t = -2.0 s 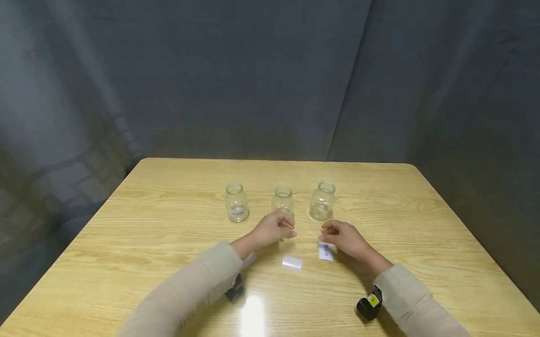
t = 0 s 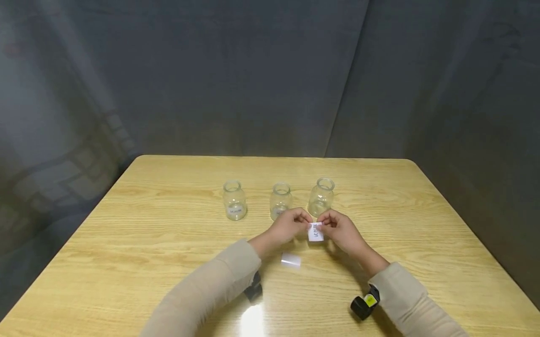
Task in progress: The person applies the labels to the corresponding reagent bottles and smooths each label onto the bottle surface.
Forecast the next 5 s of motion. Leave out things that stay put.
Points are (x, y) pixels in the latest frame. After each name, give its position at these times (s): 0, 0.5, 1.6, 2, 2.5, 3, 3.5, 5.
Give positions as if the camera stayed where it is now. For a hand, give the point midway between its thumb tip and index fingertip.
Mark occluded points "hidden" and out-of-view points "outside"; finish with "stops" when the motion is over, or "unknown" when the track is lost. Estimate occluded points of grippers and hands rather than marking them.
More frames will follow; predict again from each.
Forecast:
left hand: (315, 227) (316, 229) (312, 233) (311, 235) (310, 237) (310, 239) (310, 237) (318, 237)
right hand: (322, 227) (328, 223) (324, 229) (323, 231) (321, 232) (319, 233) (319, 232) (318, 238)

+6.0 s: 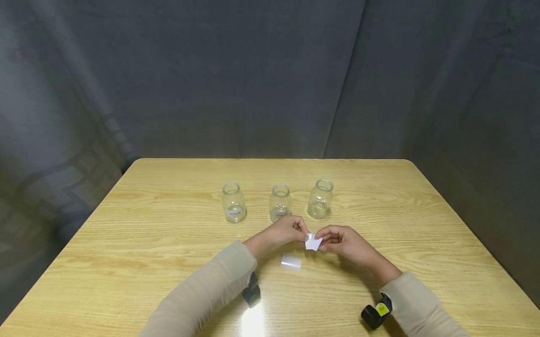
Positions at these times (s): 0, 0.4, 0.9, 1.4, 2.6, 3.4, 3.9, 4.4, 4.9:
printed sticker label: (316, 242) (324, 241) (335, 234) (333, 235) (325, 223) (323, 214) stops
white label backing paper: (311, 242) (315, 243) (320, 246) (321, 247) (317, 258) stops
left hand: (311, 240) (315, 241) (319, 246) (325, 242) (322, 224) (320, 217) (321, 213) stops
right hand: (322, 245) (330, 241) (341, 231) (339, 231) (337, 225) (334, 215) (334, 212) (335, 210) (337, 207)

